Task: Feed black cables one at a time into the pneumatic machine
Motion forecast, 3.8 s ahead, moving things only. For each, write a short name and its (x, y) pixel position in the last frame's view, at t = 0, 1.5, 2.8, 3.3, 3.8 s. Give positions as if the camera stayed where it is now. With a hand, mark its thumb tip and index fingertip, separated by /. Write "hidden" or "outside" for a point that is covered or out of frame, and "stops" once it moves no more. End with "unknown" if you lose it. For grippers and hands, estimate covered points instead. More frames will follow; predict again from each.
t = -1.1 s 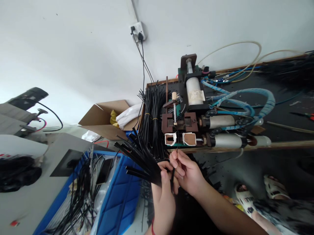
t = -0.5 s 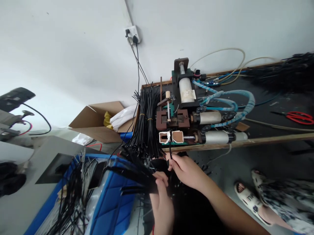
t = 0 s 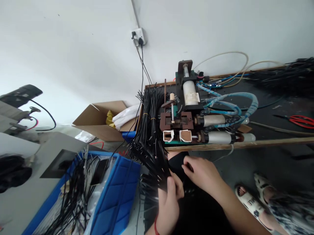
bundle of black cables: (156, 171) (145, 157) hidden (151, 164) (145, 162)
black cable: hidden (172, 158) (187, 149) hidden hidden
left hand: (170, 175)/(174, 180) (161, 160)/(168, 163) unknown
right hand: (185, 167)/(185, 170) (173, 148)/(172, 156) (184, 161)/(188, 164) (166, 166)/(166, 168) (175, 151)/(173, 157)

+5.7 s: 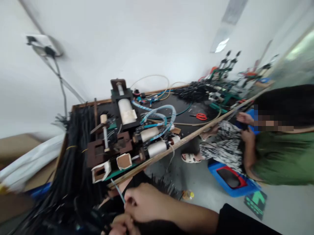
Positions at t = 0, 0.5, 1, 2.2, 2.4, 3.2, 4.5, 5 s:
bundle of black cables: hidden hidden (97, 234) outside outside outside outside outside
right hand: (126, 210)/(127, 212) (150, 194)/(152, 187) (115, 221)/(120, 224) (112, 196)/(107, 204) (109, 192)/(105, 204) (109, 191)/(106, 200) (115, 199)/(114, 213) (118, 196)/(116, 207)

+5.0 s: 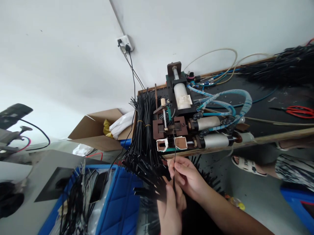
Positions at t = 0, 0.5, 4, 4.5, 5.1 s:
bundle of black cables: (151, 181) (145, 178) (140, 182) stops
black cable: (175, 163) (167, 166) hidden hidden hidden
left hand: (169, 182)/(175, 181) (164, 179)/(169, 174) (162, 181)/(163, 184) (161, 182)/(162, 186) (158, 182)/(161, 186)
right hand: (174, 164)/(172, 171) (167, 160)/(164, 162) (172, 172)/(168, 179) (173, 162)/(170, 169) (169, 161)/(166, 170)

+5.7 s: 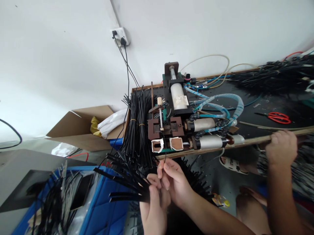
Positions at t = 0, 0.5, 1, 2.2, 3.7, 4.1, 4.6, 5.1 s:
bundle of black cables: (130, 184) (132, 183) (136, 195) (146, 186) (142, 185) (142, 186) (140, 187) (153, 190)
left hand: (153, 184)/(157, 188) (153, 183)/(159, 187) (155, 192)/(163, 199) (164, 187)/(164, 185) (160, 185)/(162, 189) (160, 185)/(162, 190) (155, 189)/(161, 184) (166, 193)/(173, 196)
right hand: (164, 163)/(161, 174) (163, 164)/(160, 171) (168, 175)/(171, 182) (167, 166)/(164, 174) (164, 163)/(162, 168) (163, 163)/(161, 168) (162, 168)/(164, 180) (184, 184)/(187, 193)

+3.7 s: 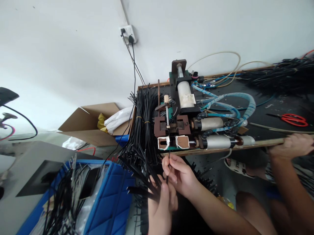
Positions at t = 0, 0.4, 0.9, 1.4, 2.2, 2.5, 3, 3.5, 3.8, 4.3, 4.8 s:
bundle of black cables: (147, 180) (148, 181) (145, 181) (157, 186) (161, 187) (158, 184) (127, 196) (127, 195) (127, 190) (132, 189) (148, 192)
black cable: hidden hidden hidden hidden hidden (174, 169) (178, 156) (169, 158) (169, 158) (169, 158) hidden
left hand: (164, 181)/(167, 185) (165, 181)/(167, 186) (159, 185)/(165, 180) (170, 189)/(177, 193) (177, 188)/(183, 206) (173, 186)/(181, 199) (150, 188)/(160, 204) (149, 188)/(159, 200) (148, 186)/(156, 191) (152, 182)/(155, 191) (165, 184)/(165, 189)
right hand: (169, 160)/(167, 165) (169, 159)/(166, 165) (167, 164)/(169, 176) (188, 183)/(191, 191) (178, 183)/(173, 184) (174, 181)/(171, 190) (176, 167)/(172, 173) (169, 160)/(166, 170) (168, 159)/(166, 168) (168, 157)/(164, 167) (179, 176)/(184, 184)

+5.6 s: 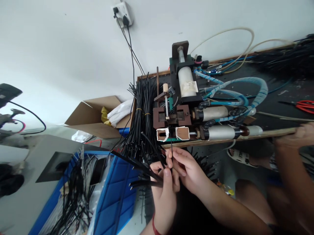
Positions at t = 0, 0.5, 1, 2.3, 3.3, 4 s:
bundle of black cables: (146, 170) (148, 168) (147, 168) (150, 178) (144, 168) (140, 165)
black cable: hidden hidden hidden (159, 157) (175, 148) (168, 147)
left hand: (167, 167)/(166, 171) (168, 164)/(167, 167) (166, 165)/(165, 170) (166, 174)/(173, 186) (166, 165)/(170, 177) (162, 159)/(165, 172)
right hand: (171, 152)/(169, 158) (171, 148)/(168, 153) (168, 149)/(166, 156) (191, 165)/(196, 175) (173, 154)/(167, 161) (167, 148)/(161, 157)

